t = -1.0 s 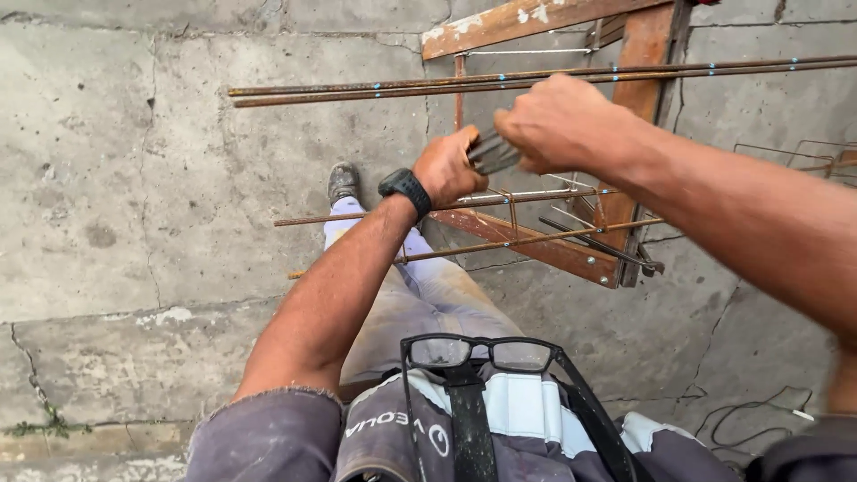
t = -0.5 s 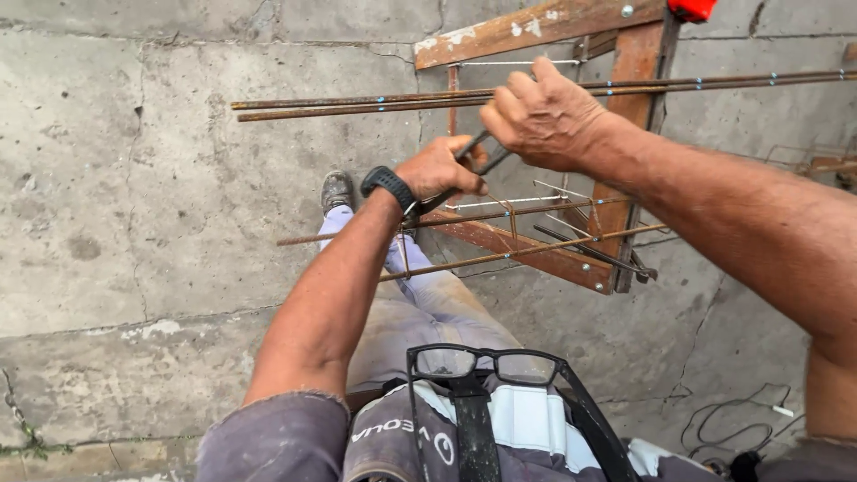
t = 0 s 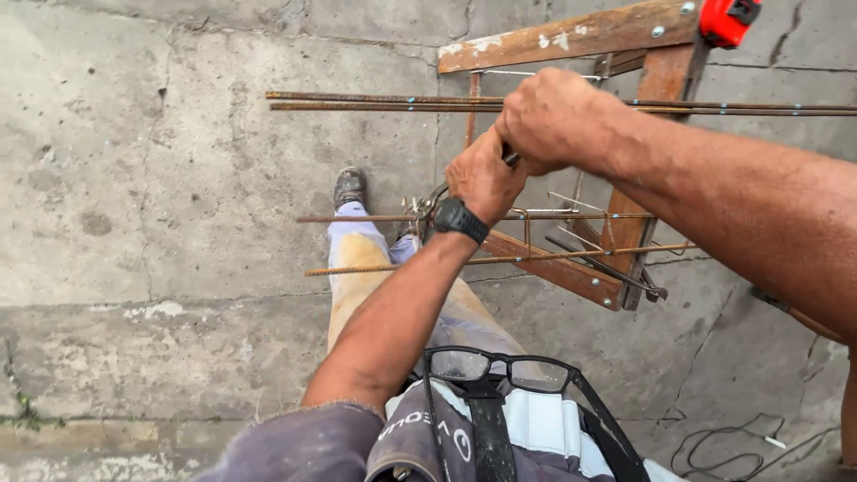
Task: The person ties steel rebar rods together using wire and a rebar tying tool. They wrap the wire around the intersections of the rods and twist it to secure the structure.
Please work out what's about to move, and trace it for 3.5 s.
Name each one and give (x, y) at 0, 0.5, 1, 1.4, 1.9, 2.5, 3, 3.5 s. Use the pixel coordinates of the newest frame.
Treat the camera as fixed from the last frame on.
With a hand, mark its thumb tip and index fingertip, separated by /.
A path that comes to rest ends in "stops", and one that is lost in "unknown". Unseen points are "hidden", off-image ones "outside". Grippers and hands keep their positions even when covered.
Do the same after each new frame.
metal rebar tying pliers: (469, 185) (492, 156) (494, 140) (464, 185) (472, 177) (499, 181) (555, 218) (570, 337)
left hand: (530, 154)/(506, 148) (535, 171)/(503, 166) (534, 158)/(498, 159) (532, 188)/(506, 181) (540, 150)/(511, 153) (528, 213)/(533, 151) (531, 236)/(553, 194) (559, 360)/(581, 331)
right hand: (516, 147)/(541, 136) (520, 132)/(542, 125) (525, 121)/(531, 115) (543, 119)/(545, 123) (532, 148)/(548, 131) (561, 171)/(561, 163) (580, 241)/(569, 247) (564, 348)/(544, 328)

